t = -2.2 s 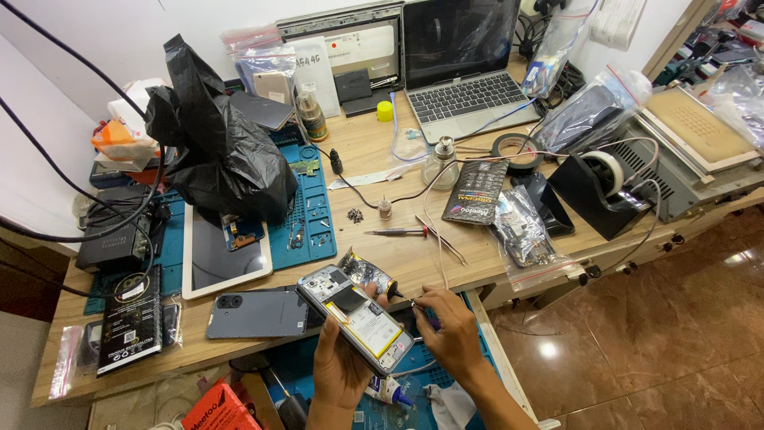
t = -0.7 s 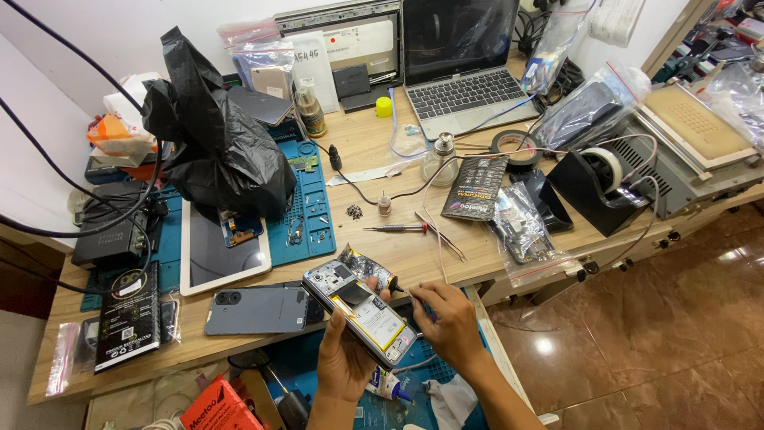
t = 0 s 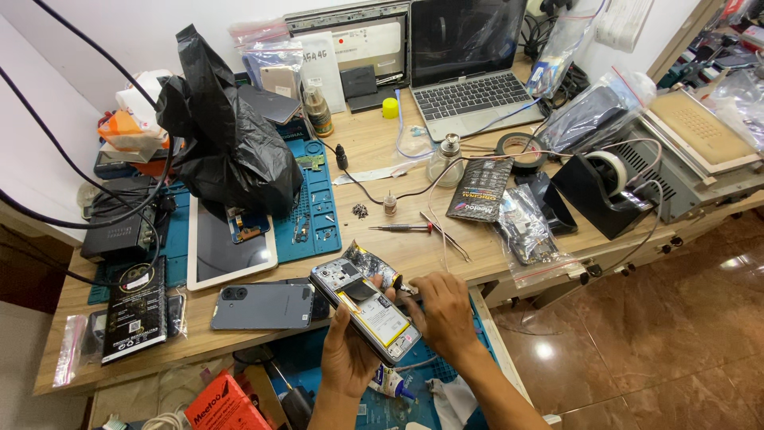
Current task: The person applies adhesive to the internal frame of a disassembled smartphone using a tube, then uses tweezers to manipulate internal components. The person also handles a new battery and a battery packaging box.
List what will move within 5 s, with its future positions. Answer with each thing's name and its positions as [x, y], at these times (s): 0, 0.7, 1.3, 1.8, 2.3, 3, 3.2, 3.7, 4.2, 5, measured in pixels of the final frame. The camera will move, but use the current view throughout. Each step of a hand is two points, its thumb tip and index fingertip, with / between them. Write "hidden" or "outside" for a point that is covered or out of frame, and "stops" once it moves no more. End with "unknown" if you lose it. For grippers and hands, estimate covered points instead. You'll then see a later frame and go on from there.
disassembled smartphone: [365, 309] [367, 307] outside outside outside outside outside outside outside outside
purple pry tool: [417, 300] [430, 321] [442, 339] stops
left hand: [343, 307]/[371, 278] [353, 307]/[371, 279] outside/[328, 423] outside outside outside outside outside outside outside
right hand: [404, 295]/[412, 287] [408, 292]/[405, 273] [446, 424]/[442, 379] outside outside outside outside outside [464, 363]/[457, 368] [463, 246]/[449, 232]

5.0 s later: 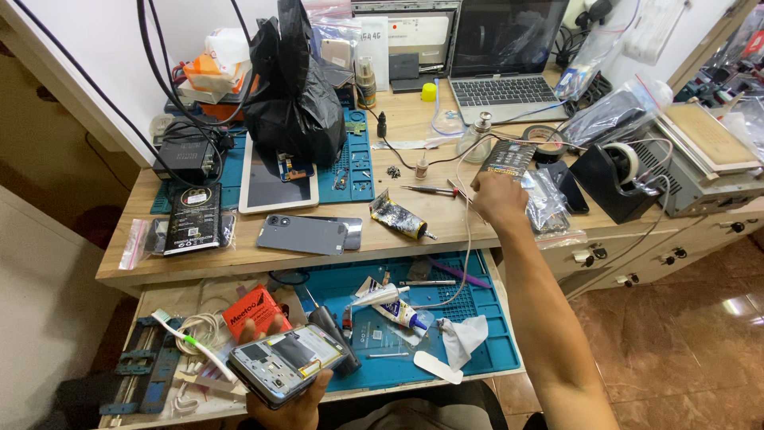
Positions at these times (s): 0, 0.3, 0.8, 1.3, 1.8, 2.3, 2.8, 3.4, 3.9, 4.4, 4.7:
disassembled smartphone: [286, 363] [304, 362] [299, 373] [304, 380] [303, 382] [308, 380] stops
metal tweezers: [462, 195] [452, 191] [515, 255] outside outside outside outside outside outside outside outside
left hand: [326, 368]/[251, 329] [340, 372]/[269, 327] [348, 367]/[256, 358] [342, 363]/[261, 380] [339, 366]/[262, 382] [342, 366]/[269, 375] [345, 364]/[265, 377] [346, 367]/[269, 378] [350, 369]/[272, 378] [344, 367]/[274, 384] [350, 372]/[271, 388]
right hand: [486, 200]/[473, 189] [473, 202]/[466, 197] [508, 249]/[513, 245] outside outside outside outside outside outside/[381, 423] outside/[378, 429] outside/[385, 425]

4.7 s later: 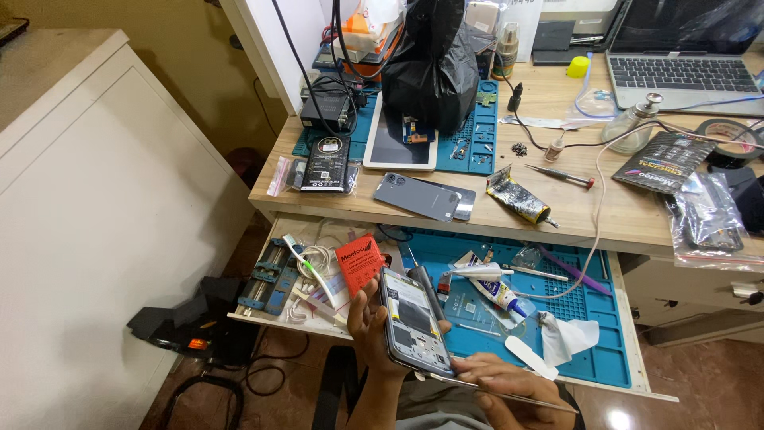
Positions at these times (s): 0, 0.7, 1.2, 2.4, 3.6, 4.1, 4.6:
metal tweezers: [495, 394] [457, 405] [491, 402] [500, 393] [506, 396] [527, 417] [528, 417]
right hand: [477, 397]/[482, 379] outside/[477, 404] [473, 408]/[479, 381] [482, 398]/[486, 376] [492, 399]/[494, 382] [488, 411]/[492, 393] [490, 409]/[495, 393]

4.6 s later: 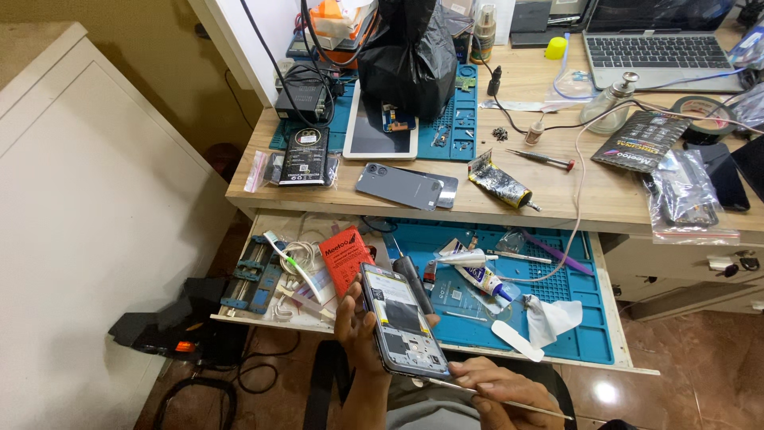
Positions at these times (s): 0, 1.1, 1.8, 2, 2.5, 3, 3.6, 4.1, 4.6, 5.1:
disassembled smartphone: [402, 322] [400, 314] [410, 314] [412, 315] [406, 319] [395, 319] [412, 336] [423, 330] [444, 323] [456, 326]
metal tweezers: [513, 403] [546, 340] [617, 277] [618, 279] [585, 288] [562, 330] [564, 323] [567, 319] [588, 291] [561, 279]
left hand: [431, 315]/[375, 314] [434, 309]/[364, 281] [444, 320]/[380, 301] [444, 320]/[381, 302] [445, 326]/[375, 298] [438, 340]/[363, 281] [452, 363]/[388, 298] [441, 377]/[407, 278] [433, 363]/[459, 269] [445, 290]/[482, 272]
right hand: [476, 397]/[480, 381] [531, 337]/[530, 327] [597, 273]/[598, 264] [595, 275]/[597, 267] [554, 282]/[556, 270] [534, 327]/[541, 315] [534, 315]/[540, 307] [539, 313]/[545, 301] [575, 287]/[562, 286] [531, 281]/[531, 275]

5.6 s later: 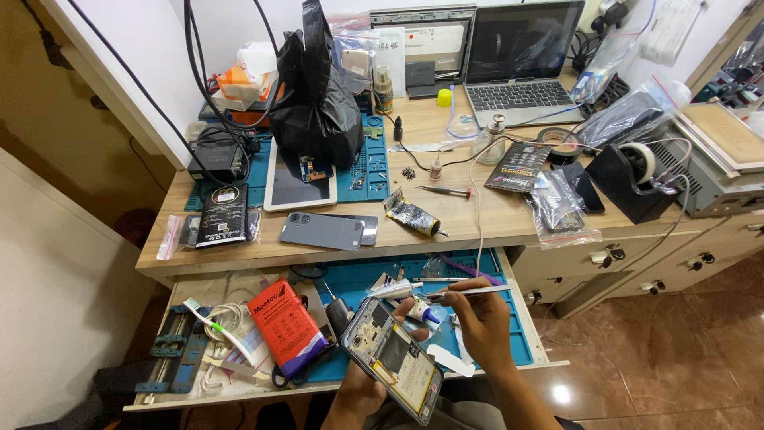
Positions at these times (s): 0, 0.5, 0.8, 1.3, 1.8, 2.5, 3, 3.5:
disassembled smartphone: [392, 360] [385, 343] [379, 341] [380, 339] [389, 345] [399, 341] [421, 337] [440, 326]
metal tweezers: [472, 290] [499, 217] [446, 212] stops
left hand: [378, 374]/[407, 302] [379, 363]/[391, 300] [377, 354]/[381, 300] [390, 364]/[381, 301] [410, 390]/[389, 308] [421, 387]/[400, 307] [446, 374]/[421, 297] [483, 348]/[407, 273]
right hand: [450, 293]/[450, 290] [483, 220]/[492, 231] [450, 219]/[453, 215] [412, 343]/[401, 280] [398, 406]/[396, 317] [406, 402]/[397, 323] [424, 384]/[412, 311] [457, 359]/[423, 314]

